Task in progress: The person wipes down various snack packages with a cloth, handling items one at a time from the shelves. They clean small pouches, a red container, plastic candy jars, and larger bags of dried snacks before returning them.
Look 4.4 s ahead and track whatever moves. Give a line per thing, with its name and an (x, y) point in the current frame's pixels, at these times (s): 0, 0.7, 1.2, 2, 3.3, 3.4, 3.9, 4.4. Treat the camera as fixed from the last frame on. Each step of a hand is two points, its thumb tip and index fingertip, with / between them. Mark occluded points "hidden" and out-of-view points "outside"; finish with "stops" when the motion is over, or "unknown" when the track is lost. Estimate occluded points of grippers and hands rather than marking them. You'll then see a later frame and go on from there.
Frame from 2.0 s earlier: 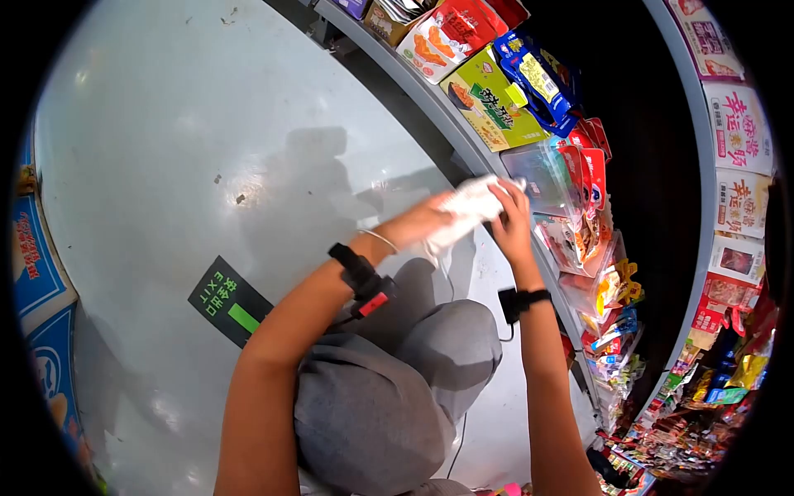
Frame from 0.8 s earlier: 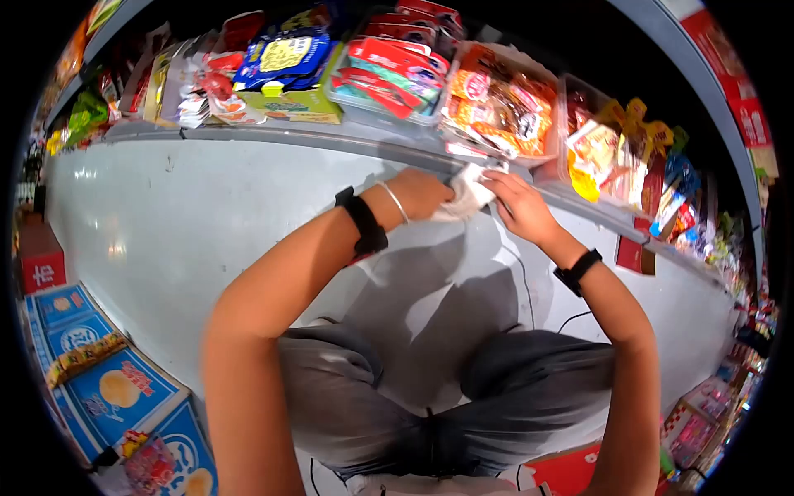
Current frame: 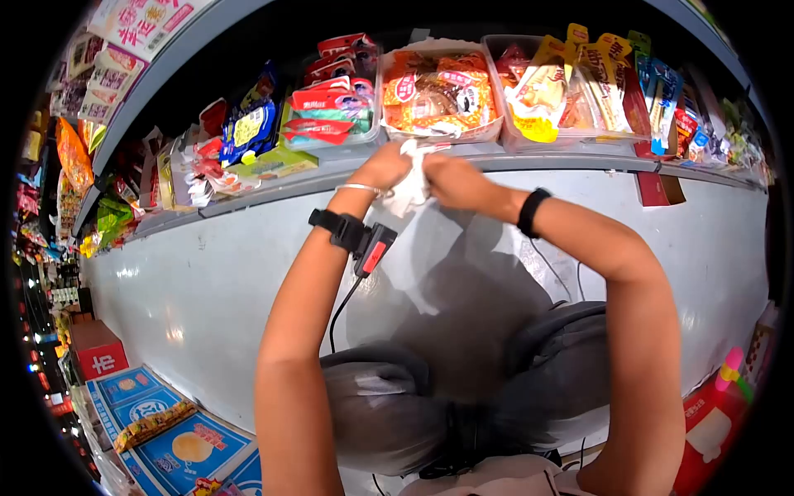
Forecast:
white cleaning cloth: (411, 182) (452, 165) (509, 173) (455, 165) (468, 176) (468, 177) (476, 174) (461, 171)
left hand: (412, 162)/(417, 163) (487, 202)/(475, 194) (553, 205)/(531, 182) (482, 150)/(486, 149) (516, 177)/(482, 170) (512, 175)/(482, 171) (521, 165)/(483, 159) (505, 156)/(483, 152)
right hand: (434, 185)/(426, 173) (478, 190)/(464, 178) (538, 198)/(525, 174) (486, 173)/(483, 168) (499, 179)/(491, 170) (497, 176)/(490, 169) (506, 172)/(495, 167) (488, 163)/(487, 163)

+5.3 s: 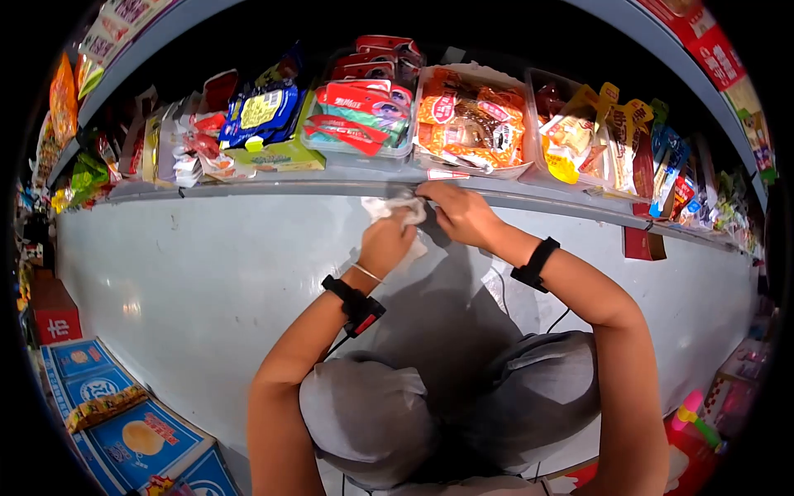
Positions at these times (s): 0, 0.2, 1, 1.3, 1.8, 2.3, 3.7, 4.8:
white cleaning cloth: (395, 212) (416, 251) (371, 193) (357, 186) (448, 208) (517, 181) (49, 171) (38, 210)
left hand: (412, 225)/(406, 209) (410, 219)/(409, 211) (330, 200)/(336, 188) (322, 195)/(325, 185) (400, 216)/(410, 203) (402, 218)/(409, 209) unknown
right hand: (440, 212)/(425, 193) (412, 221)/(386, 207) (374, 220)/(351, 199) (365, 216)/(341, 199) (502, 215)/(489, 206) (608, 153)/(593, 136) (97, 115)/(100, 87) (41, 171)/(42, 164)

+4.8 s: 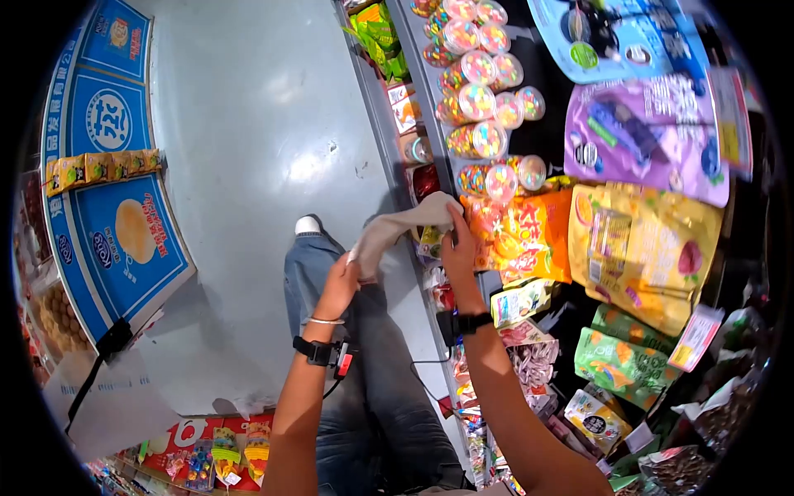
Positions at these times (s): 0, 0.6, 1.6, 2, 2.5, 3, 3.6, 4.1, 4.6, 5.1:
white cleaning cloth: (399, 223) (444, 91) (482, 67) (465, 47) (475, 31) (473, 30) (434, 11) outside hidden hidden
left hand: (355, 263)/(366, 258) (394, 144)/(404, 138) (448, 74)/(450, 79) (436, 64)/(446, 67) (455, 17)/(455, 21) (465, 24)/(466, 33) (354, 18)/(358, 18) outside unknown
right hand: (448, 232)/(454, 207) (452, 91)/(496, 66) (485, 70)/(505, 57) (479, 22)/(511, 19) (498, 22)/(508, 28) (496, 25)/(503, 28) (509, 6)/(520, 10) outside unknown

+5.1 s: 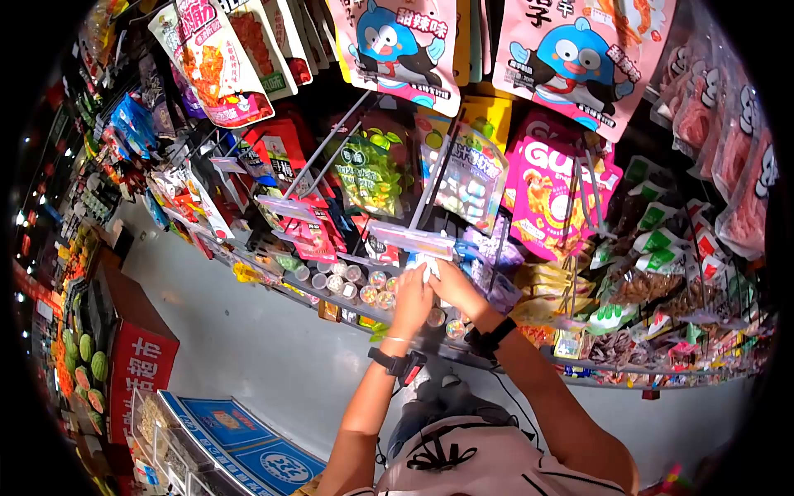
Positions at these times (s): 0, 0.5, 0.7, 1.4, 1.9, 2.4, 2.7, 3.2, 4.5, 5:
white cleaning cloth: (424, 268) (422, 276) (426, 281) (426, 278) (424, 276) (432, 266) (434, 271) (464, 311) (709, 409) (742, 371)
left hand: (428, 285)/(424, 265) (412, 279)/(407, 273) (414, 285)/(414, 286) (414, 290)/(413, 283) (421, 292)/(425, 295) (422, 294)/(421, 296) (421, 294)/(418, 302) (456, 359)/(460, 355) (699, 406)/(698, 400) (736, 376)/(737, 365)
right hand: (431, 275)/(431, 256) (428, 268)/(429, 254) (428, 266)/(430, 252) (429, 264)/(435, 255) (429, 263)/(432, 254) (445, 221)/(443, 209) (442, 242)/(442, 240) (499, 339)/(504, 313) (722, 421)/(720, 416) unknown

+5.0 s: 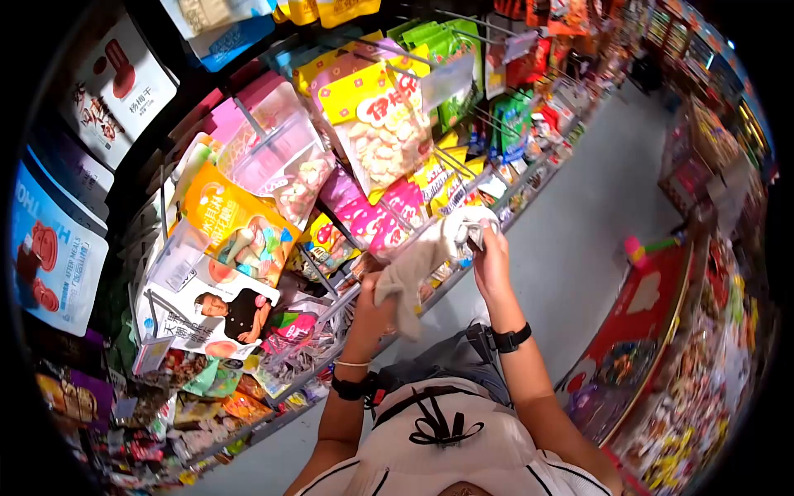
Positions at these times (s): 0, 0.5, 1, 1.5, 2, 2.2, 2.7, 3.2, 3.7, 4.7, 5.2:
white cleaning cloth: (424, 257) (413, 233) (415, 227) (406, 221) (402, 216) (401, 225) (454, 237) (484, 202) (593, 185) (593, 61) (553, 68)
left hand: (397, 296)/(389, 271) (405, 259)/(395, 233) (414, 250)/(407, 235) (409, 240)/(401, 224) (410, 244)/(403, 224) (406, 240)/(395, 220) (458, 285)/(467, 266) (491, 245)/(490, 232) (597, 202)/(596, 195) (581, 78)/(573, 75) (580, 85)/(576, 88)
right hand: (487, 221)/(474, 217) (406, 215)/(406, 195) (419, 213)/(411, 206) (401, 204)/(397, 200) (395, 205)/(393, 198) (388, 196)/(386, 186) (458, 219)/(451, 204) (492, 215)/(482, 191) (595, 190)/(587, 181) (597, 65)/(596, 63) (557, 69)/(551, 61)

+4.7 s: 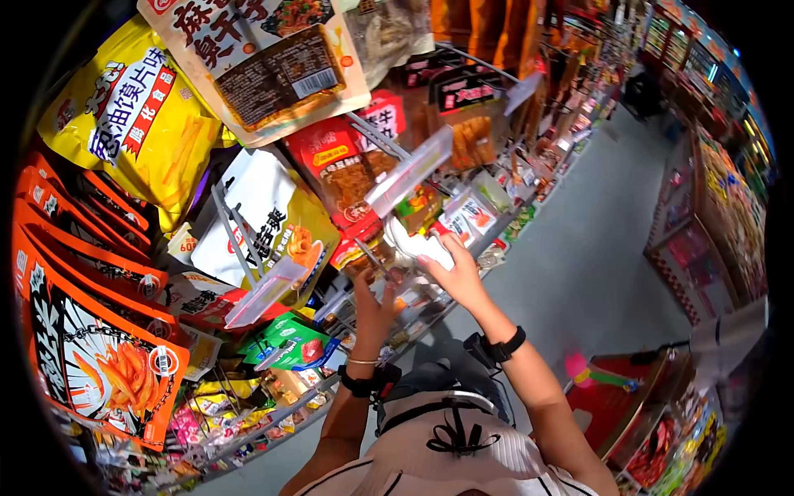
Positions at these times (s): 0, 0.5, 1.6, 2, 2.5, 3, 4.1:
white cleaning cloth: (418, 247) (350, 252) (363, 268) (371, 259) (379, 267) (373, 261) (402, 271)
left hand: (389, 284)/(376, 275) (400, 283)/(395, 288) (402, 287)/(401, 288) (404, 295)/(405, 290) (405, 294)/(407, 291) (406, 293)/(408, 293) (406, 296)/(409, 300)
right hand: (423, 260)/(431, 245) (360, 253)/(357, 229) (377, 272)/(370, 256) (367, 250)/(359, 243) (385, 267)/(370, 259) (362, 249)/(353, 233) (414, 268)/(401, 255)

